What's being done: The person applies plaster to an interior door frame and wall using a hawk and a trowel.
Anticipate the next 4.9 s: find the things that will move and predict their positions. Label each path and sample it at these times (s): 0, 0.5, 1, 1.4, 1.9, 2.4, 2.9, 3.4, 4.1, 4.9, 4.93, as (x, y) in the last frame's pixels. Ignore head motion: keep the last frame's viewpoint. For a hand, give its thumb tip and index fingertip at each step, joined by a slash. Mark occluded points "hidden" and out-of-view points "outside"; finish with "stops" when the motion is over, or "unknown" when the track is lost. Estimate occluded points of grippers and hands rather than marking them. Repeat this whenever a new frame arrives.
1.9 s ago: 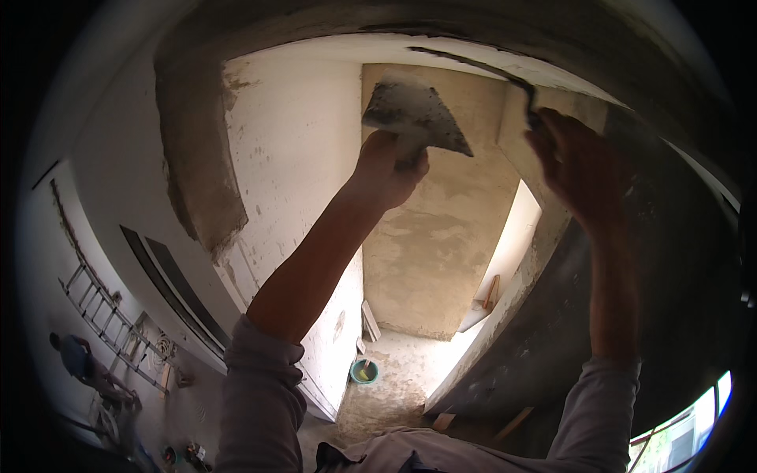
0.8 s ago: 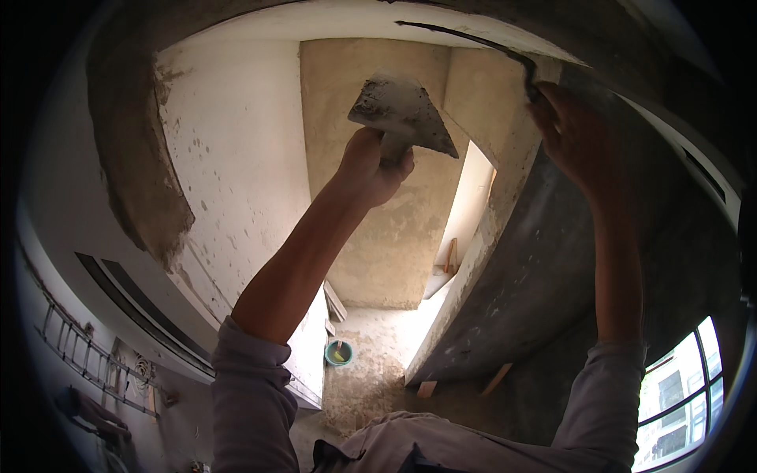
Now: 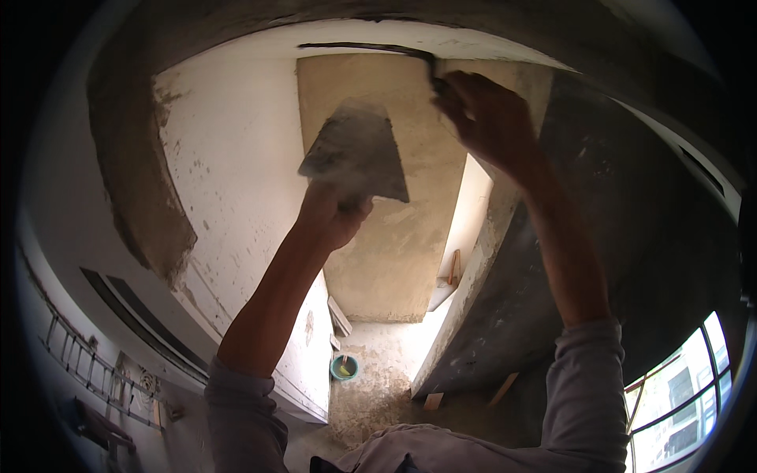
wide trapezoid plastering hawk: (356, 154) (381, 161) (399, 153) (372, 173) (426, 172) (440, 178) (394, 195) (349, 213) (284, 225) stops
pointed trowel with black handle: (393, 50) (558, 56) (496, 80) (442, 32) (622, 99) (566, 80) (537, 83) (487, 38) (496, 45) (495, 102) (480, 117)
left hand: (350, 157)/(360, 152) (367, 161)/(380, 162) (392, 155)/(400, 156) (363, 176)/(372, 176) (415, 174)/(425, 174) (428, 180)/(439, 180) (382, 196)/(396, 197) (330, 211)/(350, 212) (266, 224)/(286, 222) (264, 236)/(282, 230) (264, 240)/(281, 233)
right hand: (446, 100)/(461, 87) (585, 105)/(591, 92) (533, 142)/(546, 127) (478, 82)/(492, 77) (638, 151)/(646, 135) (589, 132)/(597, 116) (576, 147)/(581, 130) (521, 102)/(528, 85) (537, 114)/(546, 95) (529, 170)/(534, 152) (518, 185)/(522, 167)

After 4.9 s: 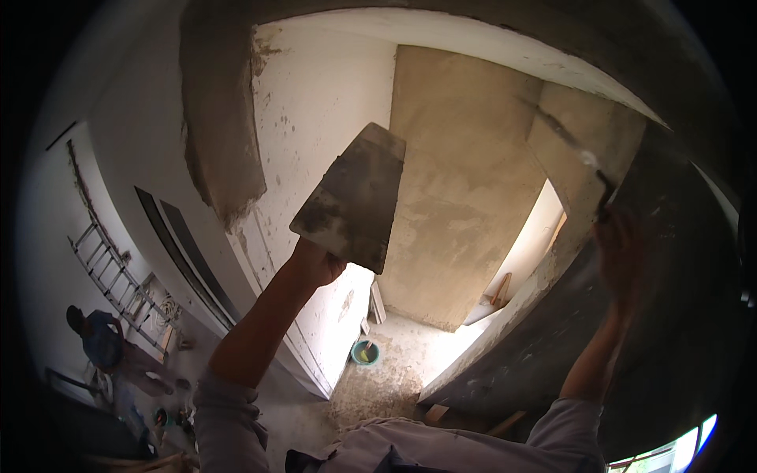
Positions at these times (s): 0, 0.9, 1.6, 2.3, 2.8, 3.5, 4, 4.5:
wide trapezoid plastering hawk: (355, 201) (316, 243) (303, 243) (335, 191) (363, 128) (355, 184) (353, 209) (339, 265)
pointed trowel with black handle: (577, 147) (428, 255) (432, 273) (446, 82) (554, 39) (578, 46) (486, 8) (551, 77)
left hand: (336, 208)/(355, 206) (325, 279)/(326, 253) (293, 273)/(314, 256) (319, 215)/(343, 198) (346, 133)/(372, 127) (344, 180)/(361, 179) (336, 208)/(351, 207) (316, 272)/(336, 267)
right hand: (597, 226)/(605, 209) (450, 305)/(450, 286) (455, 340)/(454, 321) (494, 148)/(497, 122) (591, 120)/(595, 97) (621, 124)/(627, 109) (529, 59)/(539, 45) (601, 163)/(618, 143)

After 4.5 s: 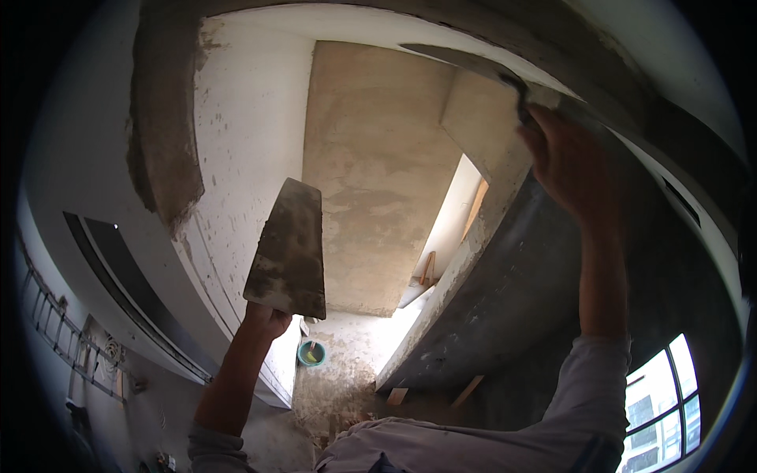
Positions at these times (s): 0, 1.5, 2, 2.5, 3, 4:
wide trapezoid plastering hawk: (290, 254) (363, 290) (413, 294) (410, 298) (424, 279) (379, 248)
pointed trowel with black handle: (483, 66) (673, 183) (652, 151) (631, 138) (653, 152) (479, 284)
left hand: (269, 265)/(286, 257) (338, 302)/(355, 295) (392, 304)/(405, 298) (386, 306)/(402, 302) (402, 288)/(418, 282) (372, 265)/(384, 254)
right hand: (524, 127)/(536, 112) (674, 227)/(682, 217) (662, 180)/(672, 170) (647, 190)/(654, 179) (657, 197)/(669, 174) (493, 336)/(498, 323)

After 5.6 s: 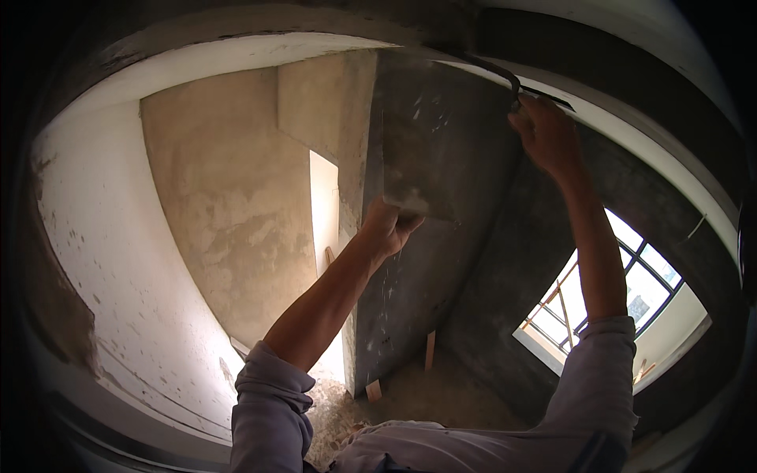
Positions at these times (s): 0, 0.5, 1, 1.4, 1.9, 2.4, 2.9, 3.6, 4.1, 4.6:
wide trapezoid plastering hawk: (414, 168) (424, 139) (413, 150) (373, 157) (311, 196) (264, 278) (257, 311) (272, 328) (251, 368) (221, 413)
pointed trowel with black handle: (485, 65) (488, 70) (483, 57) (436, 35) (381, 31) (359, 52) (420, 40) (444, 55) (251, 34) (256, 32)
left hand: (409, 181)/(409, 179) (414, 148)/(422, 145) (396, 159)/(406, 157) (358, 168)/(371, 165) (301, 203)/(313, 199) (242, 301)/(259, 290) (241, 329)/(258, 318) (257, 350)/(271, 334) (245, 389)/(255, 370) (221, 438)/(223, 416)
right hand: (514, 115)/(520, 95) (527, 124)/(533, 112) (519, 105)/(524, 93) (483, 76)/(489, 61) (416, 73)/(424, 56) (401, 104)/(411, 89) (443, 72)/(452, 67) (473, 88)/(481, 80) (267, 61)/(285, 41) (271, 61)/(282, 55)

